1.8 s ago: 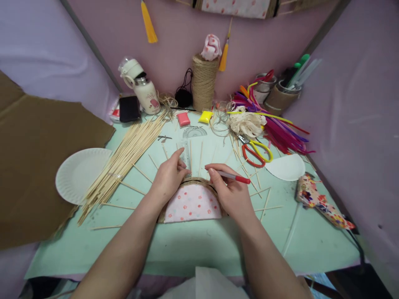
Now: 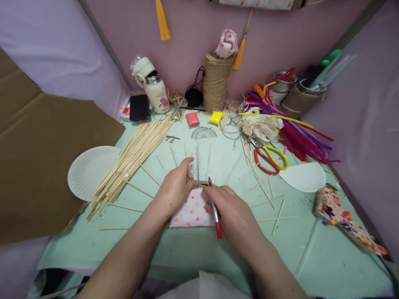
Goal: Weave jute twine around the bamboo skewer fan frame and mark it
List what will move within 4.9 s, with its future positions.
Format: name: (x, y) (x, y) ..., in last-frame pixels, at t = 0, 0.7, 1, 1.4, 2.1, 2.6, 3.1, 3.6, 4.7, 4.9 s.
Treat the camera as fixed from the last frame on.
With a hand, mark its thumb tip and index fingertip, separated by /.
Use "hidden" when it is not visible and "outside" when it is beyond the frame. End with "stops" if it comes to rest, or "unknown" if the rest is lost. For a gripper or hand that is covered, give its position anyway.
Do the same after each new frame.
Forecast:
red marker pen: (214, 208) (214, 209) (214, 209) (213, 208) (251, 195) (245, 198) (218, 201) (211, 212) stops
clear plastic ruler: (194, 161) (194, 160) (194, 160) (194, 161) (217, 168) (216, 165) (185, 156) (195, 163) stops
left hand: (195, 181)/(194, 160) (196, 180)/(191, 156) (196, 181)/(196, 166) (195, 179)/(192, 158) (197, 172)/(205, 169) (209, 175)/(211, 169) (188, 159)/(186, 159) (195, 171)/(196, 170) (196, 173)/(198, 174) (196, 173)/(197, 175)
right hand: (213, 203)/(202, 196) (214, 202)/(202, 194) (213, 202)/(201, 194) (213, 203)/(201, 195) (238, 185)/(245, 166) (228, 184)/(231, 175) (211, 196)/(209, 186) (217, 206)/(203, 199) stops

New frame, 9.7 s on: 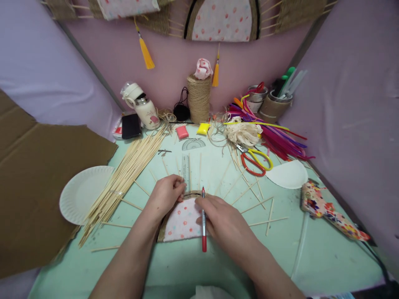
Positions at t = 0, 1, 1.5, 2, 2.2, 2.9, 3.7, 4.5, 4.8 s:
red marker pen: (204, 219) hidden hidden hidden (248, 156) (208, 167) (205, 170) stops

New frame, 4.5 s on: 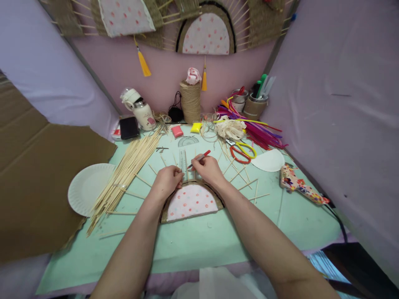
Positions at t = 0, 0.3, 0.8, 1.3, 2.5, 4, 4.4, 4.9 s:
right hand: (194, 161)/(192, 168) (194, 161)/(192, 168) (194, 162)/(192, 168) (194, 162)/(191, 167) (194, 162)/(191, 167) (197, 156)/(194, 159) stops

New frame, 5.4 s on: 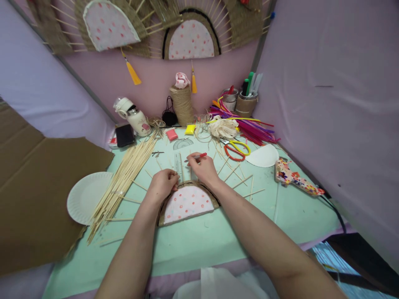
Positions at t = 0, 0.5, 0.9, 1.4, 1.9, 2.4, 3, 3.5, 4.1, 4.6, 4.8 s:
clear plastic ruler: (178, 168) (178, 169) (178, 169) (178, 169) (178, 169) (178, 169) (178, 169) (178, 169) (178, 169) (167, 169) (166, 172)
left hand: (179, 176)/(179, 177) (179, 177)/(179, 178) (178, 178)/(179, 180) (178, 177)/(180, 180) (179, 176)/(180, 179) (178, 177)/(179, 179) (177, 178)/(179, 179) (178, 177)/(180, 178) (177, 178)/(180, 179) (170, 175)/(169, 175) (171, 177)/(169, 177)
right hand: (190, 157)/(187, 161) (190, 159)/(187, 165) (189, 162)/(186, 168) stops

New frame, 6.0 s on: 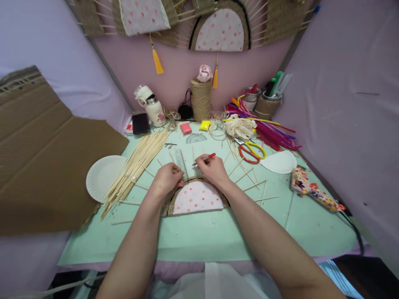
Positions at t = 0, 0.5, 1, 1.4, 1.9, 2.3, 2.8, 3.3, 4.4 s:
red marker pen: (204, 159) (211, 153) (206, 151) (202, 150) (202, 153) (204, 152) (205, 151) stops
clear plastic ruler: (181, 164) (181, 164) (181, 164) (181, 165) (181, 164) (182, 164) (188, 162) (188, 162) (191, 163)
left hand: (185, 173)/(182, 173) (184, 173)/(181, 172) (184, 173)/(181, 173) (185, 173)/(182, 173) (185, 173)/(181, 173) (186, 172)/(182, 172) (192, 170)/(189, 170) stops
right hand: (199, 160)/(196, 165) (205, 151)/(200, 154) (200, 149)/(195, 154) (195, 149)/(192, 154) (197, 154)/(194, 160) (199, 153)/(195, 158) (200, 151)/(196, 157) (200, 151)/(196, 158) (204, 150)/(200, 156)

